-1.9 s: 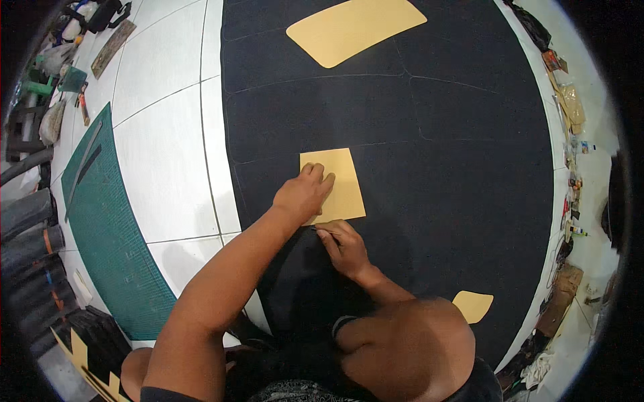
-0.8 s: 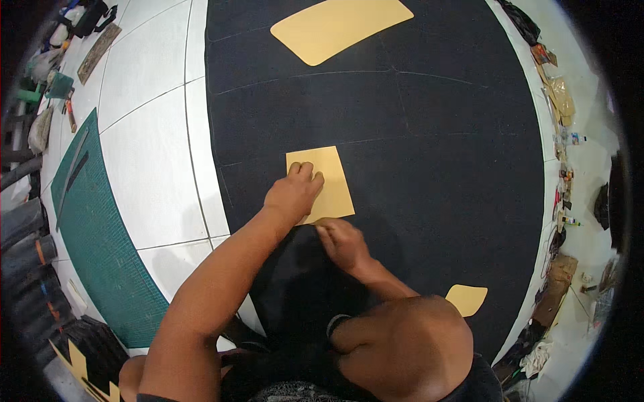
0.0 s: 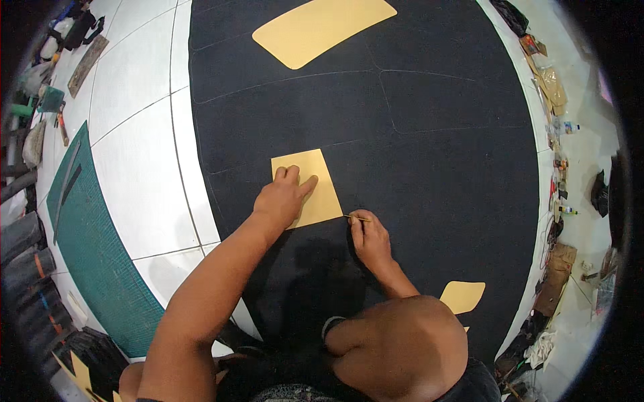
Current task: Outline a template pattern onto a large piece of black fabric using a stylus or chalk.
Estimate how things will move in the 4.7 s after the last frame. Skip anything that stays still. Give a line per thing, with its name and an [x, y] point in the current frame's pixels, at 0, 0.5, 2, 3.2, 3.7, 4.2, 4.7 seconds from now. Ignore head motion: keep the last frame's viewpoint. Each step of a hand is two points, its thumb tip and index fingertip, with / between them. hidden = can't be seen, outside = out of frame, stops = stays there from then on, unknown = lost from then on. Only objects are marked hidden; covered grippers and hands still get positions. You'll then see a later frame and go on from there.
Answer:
small yellow trapezoid template: [307, 188] [307, 189] [306, 188] [301, 200] [302, 196] [385, 183] [378, 176]
thin marking stylus: [356, 218] [332, 174] [365, 172] hidden hidden hidden hidden
left hand: [294, 214]/[315, 178] [292, 211]/[314, 178] [296, 214]/[310, 180] [294, 214]/[283, 184] [287, 210]/[275, 182] [313, 243]/[308, 229] [282, 213]/[281, 203]
right hand: [353, 220]/[355, 215] [333, 179]/[332, 171] [356, 178]/[350, 174] [314, 209]/[325, 199] [316, 211]/[332, 200] [406, 199]/[405, 193] [411, 192]/[407, 179]

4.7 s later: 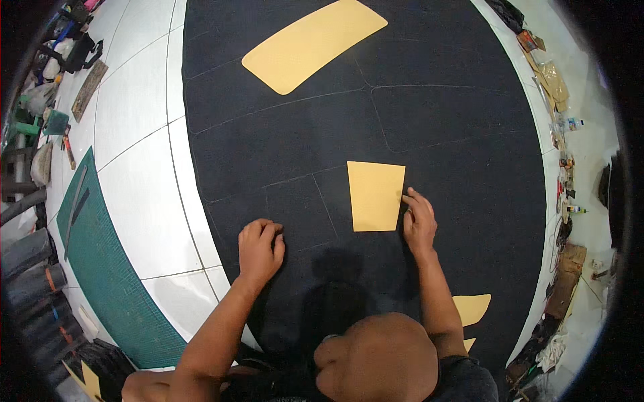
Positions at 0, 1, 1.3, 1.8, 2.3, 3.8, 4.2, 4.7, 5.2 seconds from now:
small yellow trapezoid template: [375, 196] [351, 198] stops
left hand: [279, 237]/[278, 228] [329, 211]/[316, 182] [327, 210]/[315, 182] [326, 211]/[313, 182] [325, 210]/[312, 181] [325, 210]/[313, 181] [325, 211]/[312, 181] [343, 213]/[343, 196] [345, 219]/[355, 185]
right hand: [409, 210]/[404, 198] [361, 221]/[371, 202] [360, 221]/[369, 201] [360, 221]/[369, 200] [364, 220]/[373, 202] [364, 220]/[373, 202] [362, 220]/[372, 202] [366, 218]/[372, 203] [386, 238]/[372, 238]

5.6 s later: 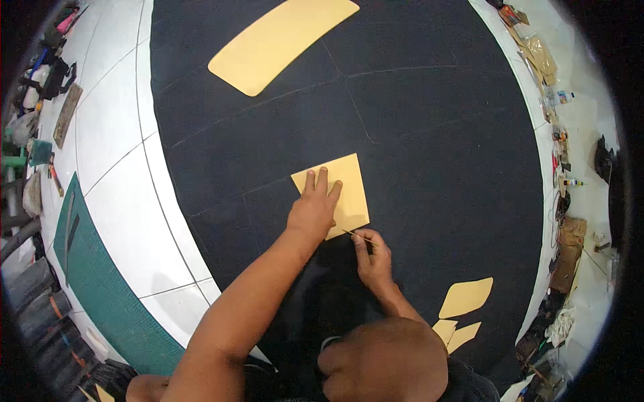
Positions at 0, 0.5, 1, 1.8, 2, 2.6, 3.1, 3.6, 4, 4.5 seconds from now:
thin marking stylus: [356, 235] [345, 242] [372, 228] [382, 228] [382, 229] [379, 229] [390, 221] [339, 160] [327, 166] [346, 160]
left hand: [329, 223]/[337, 183] [330, 222]/[337, 181] [330, 223]/[338, 182] [348, 220]/[346, 188] [357, 218]/[345, 185] stops
right hand: [357, 238]/[356, 234] [342, 245]/[343, 240] [367, 229]/[369, 226] [377, 228]/[380, 225] [375, 228]/[379, 224] [372, 230]/[374, 226] [377, 219]/[375, 216] [334, 162]/[332, 158] [324, 167]/[322, 163] [343, 163]/[341, 158]

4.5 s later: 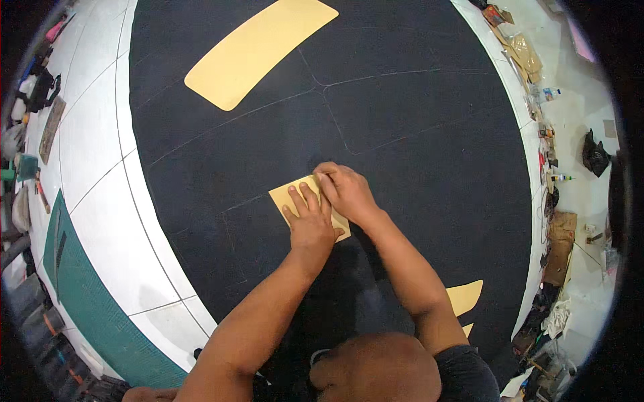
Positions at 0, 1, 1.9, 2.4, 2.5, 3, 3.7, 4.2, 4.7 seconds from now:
small yellow trapezoid template: [315, 209] [314, 208] [314, 207] [314, 208] [314, 208] [324, 217] [379, 189] [373, 197] [376, 188]
thin marking stylus: [325, 173] [345, 186] [359, 233] [362, 238] [362, 238] [313, 272] hidden hidden hidden
right hand: [322, 176]/[320, 170] [347, 190]/[348, 186] [357, 236]/[357, 230] [358, 242]/[358, 236] [358, 240]/[358, 234] [315, 275]/[314, 260] [388, 216]/[390, 202] [380, 223]/[384, 207] [383, 214]/[389, 198]

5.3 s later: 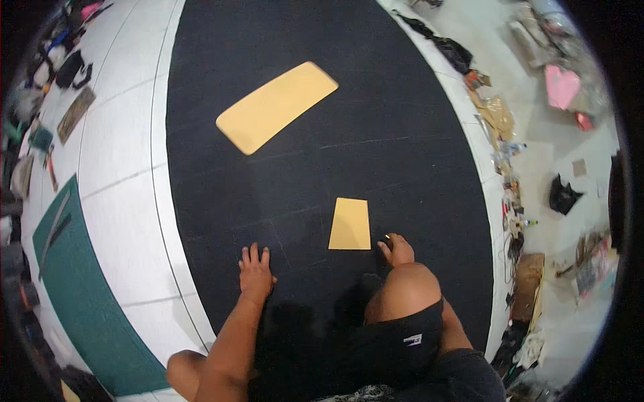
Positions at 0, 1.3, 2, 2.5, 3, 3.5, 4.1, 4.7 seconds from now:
small yellow trapezoid template: [350, 224] [333, 231] stops
thin marking stylus: [387, 238] hidden [363, 227] [363, 233] [362, 233] [361, 234] [361, 233] [382, 193]
left hand: [274, 278]/[264, 247] [321, 250]/[316, 219] [320, 249]/[316, 217] [320, 249]/[316, 217] [320, 250]/[316, 218] [320, 249]/[316, 218] [325, 234]/[331, 219] [331, 243]/[337, 218]
right hand: [381, 245]/[389, 238] [348, 240]/[351, 221] [354, 236]/[358, 218] [355, 239]/[358, 224] [356, 239]/[359, 224] [355, 239]/[358, 225] [355, 238]/[357, 224] [387, 187]/[376, 189]

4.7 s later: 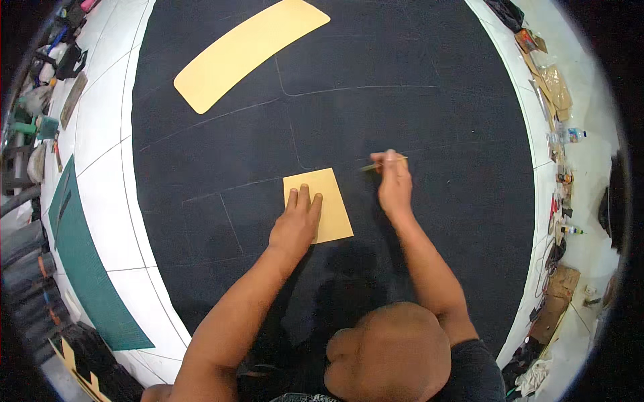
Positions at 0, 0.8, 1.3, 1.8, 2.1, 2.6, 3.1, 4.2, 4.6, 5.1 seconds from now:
thin marking stylus: [382, 163] [300, 175] [333, 169] [337, 169] [344, 167] [340, 179] [343, 200] [310, 253] [302, 251] [363, 238]
right hand: [388, 155]/[375, 156] [297, 178]/[294, 172] [328, 171]/[326, 166] [335, 169]/[333, 166] [342, 168]/[340, 165] [341, 185]/[340, 177] [348, 208]/[344, 197] [310, 258]/[308, 250] [302, 257]/[299, 249] [358, 240]/[359, 235]

